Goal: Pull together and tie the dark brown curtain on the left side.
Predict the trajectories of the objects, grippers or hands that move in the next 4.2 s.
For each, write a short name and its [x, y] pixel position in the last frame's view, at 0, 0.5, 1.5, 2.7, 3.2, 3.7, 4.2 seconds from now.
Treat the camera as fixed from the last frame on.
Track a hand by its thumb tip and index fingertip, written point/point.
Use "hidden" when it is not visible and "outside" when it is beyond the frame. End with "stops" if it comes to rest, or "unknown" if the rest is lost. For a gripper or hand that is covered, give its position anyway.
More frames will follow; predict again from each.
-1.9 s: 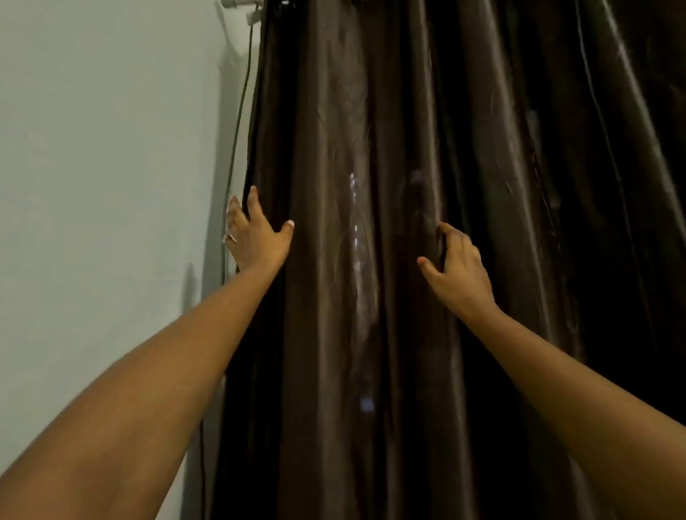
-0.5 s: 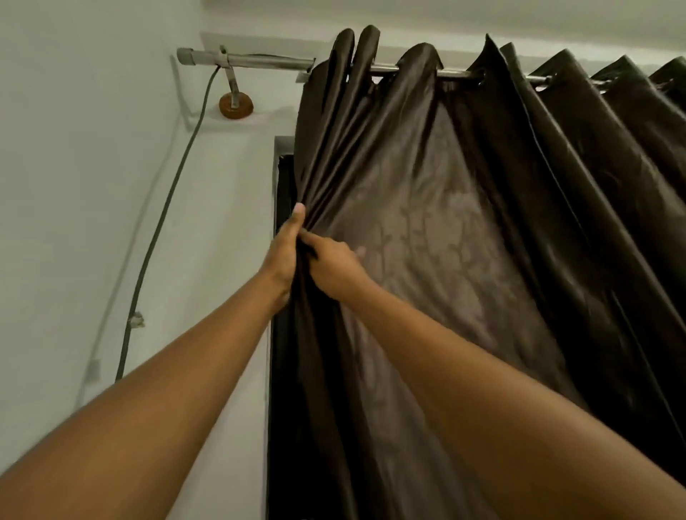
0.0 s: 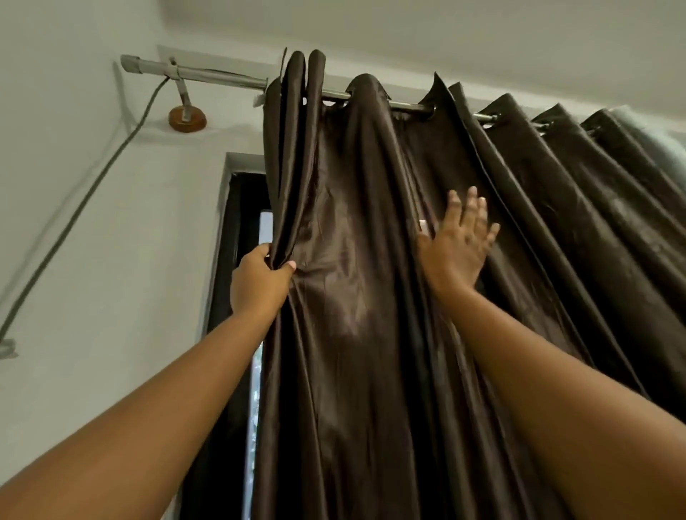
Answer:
dark brown curtain panel: [354, 284] [396, 290] [293, 277] [312, 432] [327, 436] [326, 435] [308, 453]
left hand: [292, 258]/[283, 249] [336, 256]/[321, 240] [259, 224]/[272, 215] outside/[254, 459] [267, 488]/[274, 459] [282, 467]/[243, 452] [216, 501]/[207, 448]
right hand: [421, 231]/[456, 193] [462, 242]/[461, 240] [316, 196]/[320, 212] [335, 499]/[349, 429] [330, 474]/[357, 414] [343, 509]/[362, 446] outside/[303, 470]

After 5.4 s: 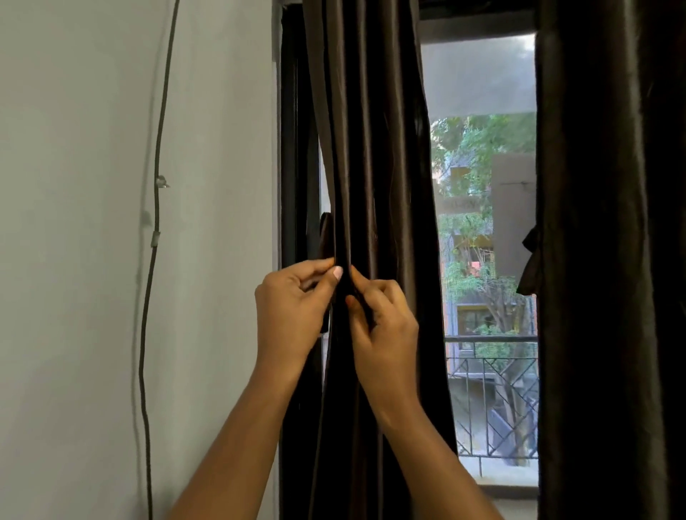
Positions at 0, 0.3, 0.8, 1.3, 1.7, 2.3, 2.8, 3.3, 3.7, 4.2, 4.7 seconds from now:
dark brown curtain panel: [381, 263] [388, 270] [355, 274] [337, 281] [360, 252] [355, 254] [345, 268] [347, 270] [376, 256] [372, 260] [363, 270]
left hand: [338, 268]/[334, 248] [343, 256]/[345, 258] [279, 262]/[271, 258] [300, 261]/[299, 248] [321, 259]/[318, 247] [316, 261]/[315, 249] [293, 252]/[290, 251] [285, 263]/[277, 250] [340, 262]/[337, 257] [344, 258]/[345, 257] [305, 260]/[302, 257]
right hand: [351, 297]/[350, 263] [352, 305]/[345, 268] [353, 288]/[380, 267] [345, 267]/[345, 253] [335, 283]/[334, 261] [327, 283]/[322, 263] [358, 277]/[371, 254] [375, 278]/[375, 250] [356, 279]/[354, 266] [348, 291]/[343, 272] [414, 263]/[434, 246]

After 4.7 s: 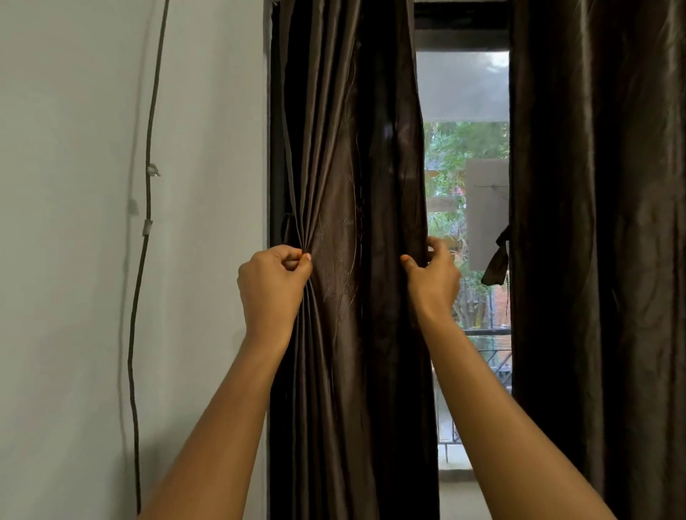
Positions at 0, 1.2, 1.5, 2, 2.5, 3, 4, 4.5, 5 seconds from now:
dark brown curtain panel: [359, 259] [359, 238] [359, 239] [360, 254] [371, 259] [396, 262] [415, 229] [386, 250] [400, 247]
left hand: [308, 248]/[304, 246] [341, 245]/[339, 229] [345, 244]/[345, 238] [345, 238]/[335, 228] [348, 241]/[333, 228] [378, 239]/[364, 233] [410, 224]/[396, 221] [370, 232]/[362, 228] [378, 228]/[360, 222]
right hand: [404, 254]/[422, 239] [353, 262]/[351, 245] [357, 262]/[355, 245] [381, 273]/[375, 263] [391, 254]/[392, 256] [421, 248]/[419, 240] [409, 248]/[402, 226] [406, 251]/[403, 245] [432, 234]/[434, 239]

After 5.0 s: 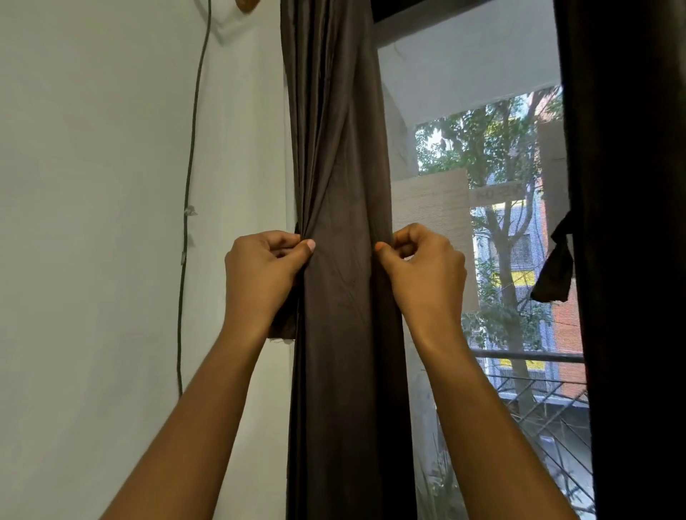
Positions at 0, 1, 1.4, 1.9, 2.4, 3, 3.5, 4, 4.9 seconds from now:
dark brown curtain panel: [343, 257] [332, 228] [319, 248] [292, 254] [297, 252] [295, 252] [298, 248] [306, 251] [314, 253]
left hand: [311, 238]/[302, 234] [326, 234]/[331, 236] [315, 229]/[317, 225] [272, 233]/[274, 229] [273, 237]/[270, 233] [260, 235]/[255, 228] [290, 228]/[285, 222] [300, 236]/[293, 220] [298, 232]/[302, 235]
right hand: [380, 239]/[388, 244] [332, 253]/[329, 230] [324, 249]/[322, 228] [353, 258]/[353, 241] [334, 246]/[340, 236] [319, 243]/[321, 245] [301, 229]/[312, 220] [308, 242]/[309, 222] [302, 270]/[309, 266]

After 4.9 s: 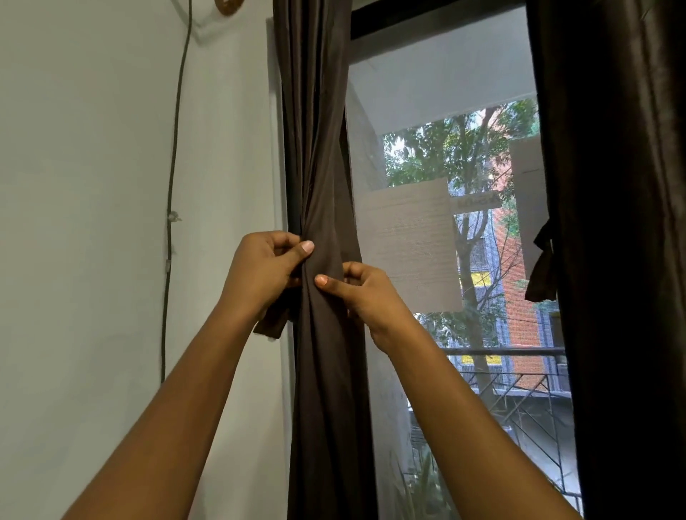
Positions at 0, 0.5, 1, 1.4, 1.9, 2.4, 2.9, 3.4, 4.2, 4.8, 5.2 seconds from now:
dark brown curtain panel: [325, 261] [321, 263] [313, 263] [308, 264] [308, 259] [317, 248] [310, 246] [303, 254] [320, 254] [307, 248] [298, 257]
dark brown fabric tieback: [275, 316] [275, 316] [275, 316] [275, 316] [275, 316] [275, 316] [275, 316] [271, 302] [385, 205] [350, 230] [344, 245]
left hand: [310, 240]/[311, 243] [294, 245]/[282, 240] [276, 244]/[267, 241] [303, 241]/[297, 241] [300, 241]/[301, 236] [304, 239]/[303, 241] [298, 231]/[293, 231] [287, 231]/[290, 240] [298, 234]/[297, 236] [273, 219]/[267, 209] [273, 252]/[284, 259]
right hand: [315, 277]/[318, 274] [324, 343]/[333, 342] [348, 250]/[355, 250] [310, 245]/[314, 239] [308, 252]/[308, 231] [338, 254]/[339, 236] [308, 249]/[315, 238] [315, 262]/[299, 253] [356, 203]/[352, 204] [318, 234]/[325, 233] [323, 251]/[318, 250]

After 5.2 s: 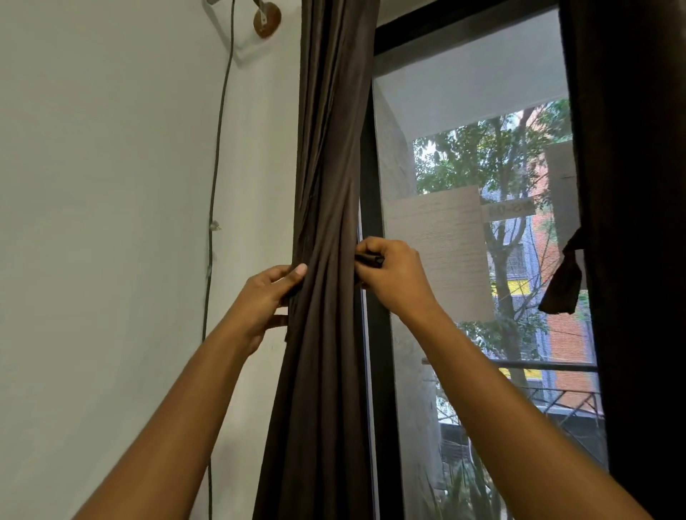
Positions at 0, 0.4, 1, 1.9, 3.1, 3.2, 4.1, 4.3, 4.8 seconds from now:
dark brown curtain panel: [326, 266] [331, 262] [348, 262] [347, 254] [352, 258] [350, 259] [350, 254] [350, 254] [352, 263]
dark brown fabric tieback: [367, 258] [282, 306] [354, 233] [362, 211] [360, 238] [359, 235] [351, 256] [352, 255] [357, 270]
left hand: [302, 261]/[312, 268] [292, 281]/[296, 302] [344, 257]/[353, 207] [368, 210]/[377, 198] [357, 223]/[356, 222] [356, 222]/[355, 221] [334, 263]/[335, 258] [337, 260]/[338, 259] [347, 272]/[346, 267]
right hand: [350, 261]/[345, 260] [370, 238]/[367, 242] [370, 232]/[365, 228] [371, 239]/[362, 228] [370, 263]/[365, 240] [366, 259]/[368, 239] [361, 244]/[363, 240] [359, 253]/[364, 241] [363, 250]/[356, 235]

